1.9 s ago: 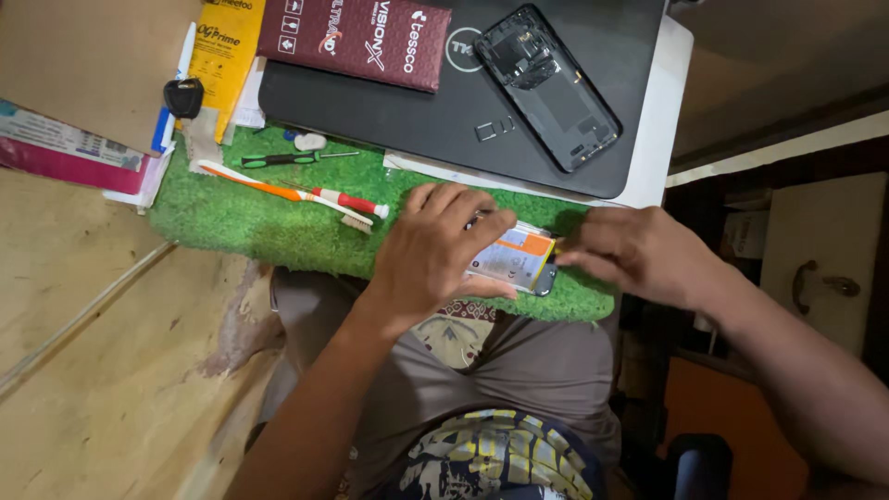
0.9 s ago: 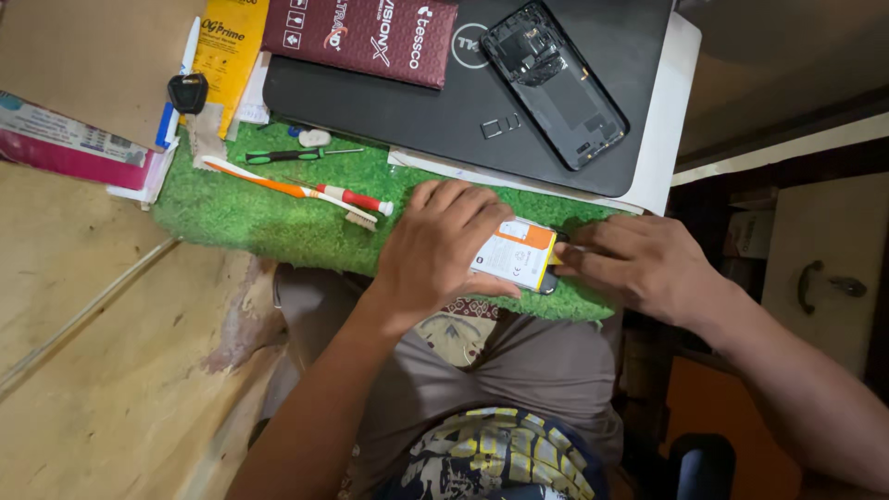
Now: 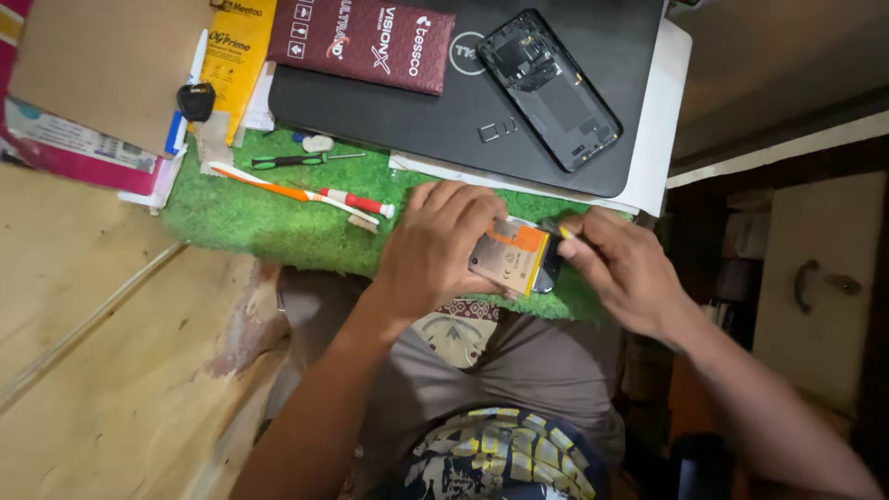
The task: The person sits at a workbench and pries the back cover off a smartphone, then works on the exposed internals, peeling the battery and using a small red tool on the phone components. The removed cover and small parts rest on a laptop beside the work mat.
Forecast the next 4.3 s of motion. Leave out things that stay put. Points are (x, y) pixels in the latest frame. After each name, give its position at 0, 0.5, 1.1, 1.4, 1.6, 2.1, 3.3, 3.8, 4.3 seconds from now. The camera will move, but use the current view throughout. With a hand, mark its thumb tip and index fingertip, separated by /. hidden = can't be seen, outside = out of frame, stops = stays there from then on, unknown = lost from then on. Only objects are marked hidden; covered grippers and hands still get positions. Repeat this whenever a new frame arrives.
white and orange phone battery: (507, 256) (517, 243) (425, 188) (382, 171) (383, 187) (388, 197) stops
opened smartphone body: (492, 251) (487, 258) (492, 246) (489, 243) (491, 242) (490, 239) (461, 234) stops
yellow and blue pry tool: (564, 232) (600, 201) (674, 215) (595, 250) (596, 250) (604, 242) (416, 166) (409, 176) (409, 176)
left hand: (515, 296)/(501, 214) (515, 295)/(503, 198) (386, 167)/(388, 142) (348, 143)/(346, 126) (344, 144)/(342, 131) (386, 166)/(373, 155) (394, 232)/(364, 162) (388, 218)/(346, 152) (298, 168)/(300, 170)
right hand: (564, 249)/(570, 235) (544, 231)/(584, 223) (598, 230)/(649, 220) (539, 301)/(579, 228) (541, 291)/(586, 238) (543, 286)/(572, 212) (436, 190)/(447, 175) (463, 258)/(463, 244) (544, 294)/(544, 286)

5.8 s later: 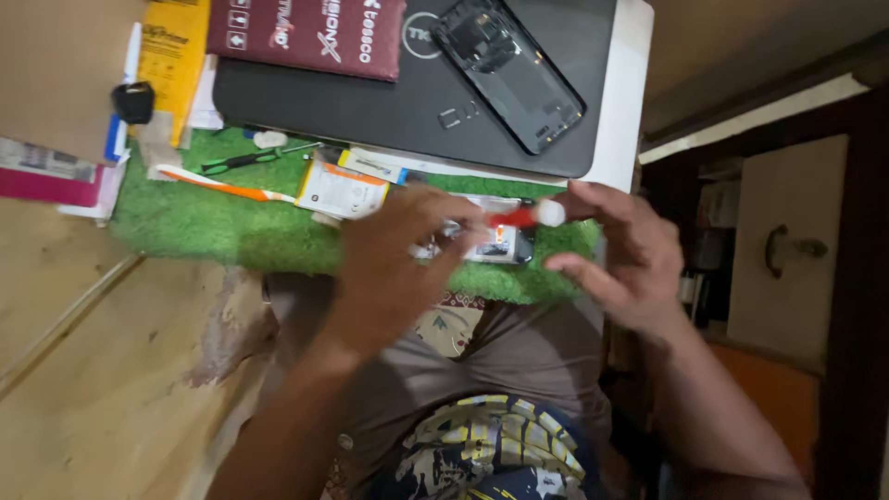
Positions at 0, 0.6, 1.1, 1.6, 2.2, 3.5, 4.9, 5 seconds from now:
opened smartphone body: (475, 236) (459, 228) stops
small red screwdriver: (517, 217) (636, 241) (595, 254) (580, 264) (563, 269) (566, 272) (570, 267) (569, 264)
left hand: (483, 236)/(474, 216) (514, 281)/(516, 208) (516, 275)/(515, 196) (517, 275)/(515, 198) (515, 274)/(516, 199) (516, 283)/(522, 256) (527, 263)/(520, 247) (528, 262)/(521, 249)
right hand: (553, 259)/(577, 190) (627, 246)/(682, 213) (585, 264)/(626, 229) (574, 267)/(597, 243) (555, 275)/(558, 265) (548, 277)/(568, 245) (566, 271)/(589, 249) (575, 269)/(589, 245)

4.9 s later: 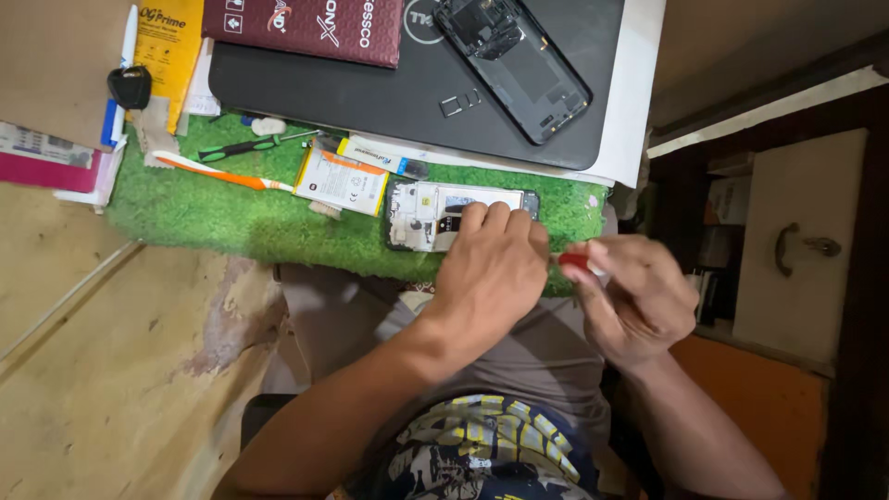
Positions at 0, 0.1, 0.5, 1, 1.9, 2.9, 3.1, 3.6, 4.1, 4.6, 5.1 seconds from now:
opened smartphone body: (461, 218) (461, 217) (460, 218) (459, 218) (483, 221) (456, 221) stops
small red screwdriver: (574, 261) (573, 258) (609, 256) (626, 250) (630, 223) (570, 229) (562, 232) stops
left hand: (530, 258)/(523, 241) (531, 256)/(524, 243) (529, 250)/(523, 244) (521, 246)/(521, 240) (511, 161)/(509, 134) (525, 267)/(525, 193) (525, 267)/(524, 194) (527, 275)/(531, 204) (530, 273)/(528, 211) (520, 258)/(524, 228) (524, 257)/(531, 226)
right hand: (570, 265)/(593, 243) (579, 264)/(593, 240) (629, 256)/(640, 235) (647, 249)/(659, 230) (645, 224)/(657, 204) (552, 224)/(576, 198) (571, 235)/(564, 204) (559, 268)/(554, 235) (534, 255)/(542, 212) (557, 242)/(564, 203) (553, 245)/(565, 213)

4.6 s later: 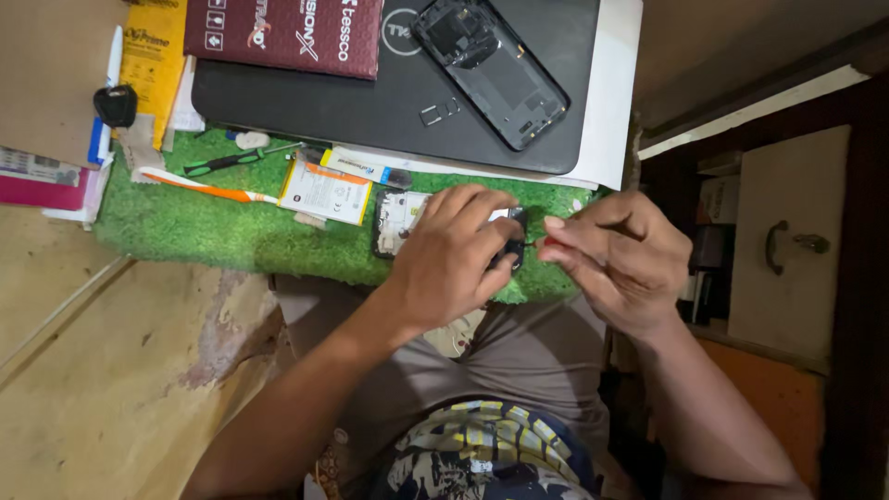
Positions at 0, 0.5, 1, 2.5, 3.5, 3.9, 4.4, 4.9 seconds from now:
opened smartphone body: (450, 228) (451, 227) (450, 227) (449, 227) (448, 229) (447, 228) (473, 232) (473, 232)
small red screwdriver: (550, 247) (548, 243) (549, 237) (580, 235) (611, 232) (608, 231) (614, 231) (593, 225)
left hand: (510, 263)/(512, 233) (513, 262)/(520, 231) (523, 238)/(527, 228) (508, 247)/(506, 232) (520, 246)/(506, 250) (515, 244)/(508, 238) (495, 124)/(486, 116) (501, 191)/(487, 180)
right hand: (545, 246)/(549, 208) (539, 249)/(548, 217) (558, 244)/(561, 214) (590, 226)/(600, 207) (628, 221)/(641, 210) (623, 219)/(635, 208) (633, 219)/(641, 208) (605, 219)/(613, 204)

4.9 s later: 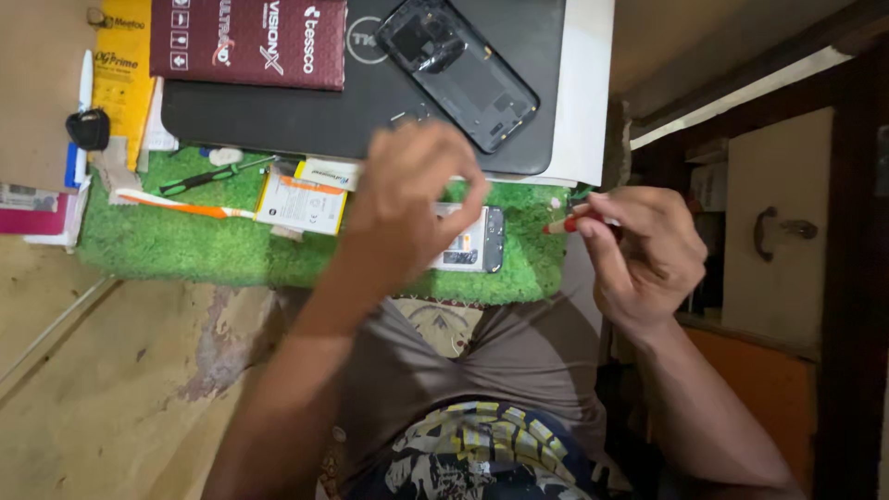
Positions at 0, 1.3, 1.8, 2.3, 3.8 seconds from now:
opened smartphone body: (454, 239) (425, 233) (425, 233) (426, 234) (409, 226)
small red screwdriver: (575, 222) (554, 215) (543, 217) (532, 219) (546, 208)
left hand: (481, 193)/(467, 182) (497, 279)/(493, 215) (503, 279)/(497, 208) (500, 279)/(497, 222) (499, 237)/(507, 221)
right hand: (587, 215)/(594, 200) (557, 210)/(573, 184) (531, 248)/(516, 220) (514, 222)/(521, 184) (536, 218)/(546, 182)

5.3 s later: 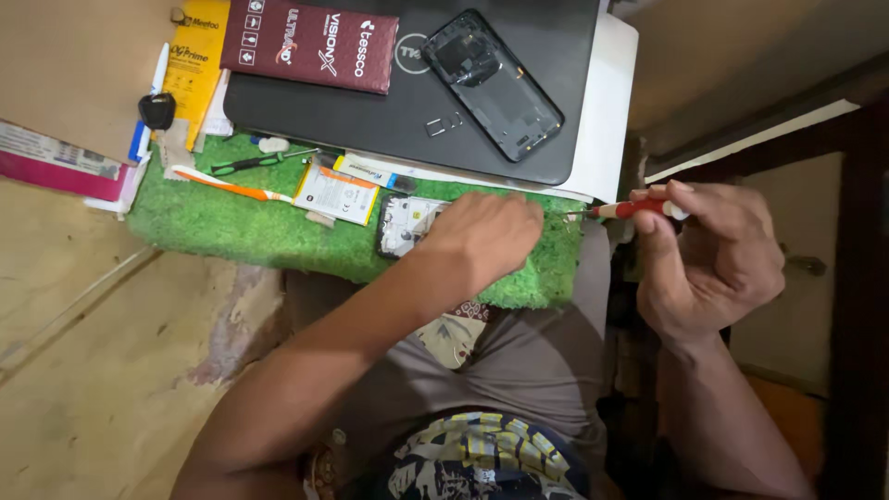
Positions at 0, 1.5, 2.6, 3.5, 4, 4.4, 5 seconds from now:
small red screwdriver: (633, 210) (552, 215) (534, 221) (541, 233) (526, 244) (536, 243) (537, 233)
left hand: (513, 245)/(516, 230) (491, 282)/(494, 216) (501, 265)/(496, 229) (510, 247)/(515, 229) stops
right hand: (649, 210)/(680, 191) (553, 215)/(567, 182) (526, 227)/(529, 195) (525, 237)/(542, 208) (520, 249)/(529, 219) (516, 250)/(528, 214) (529, 241)/(539, 207)

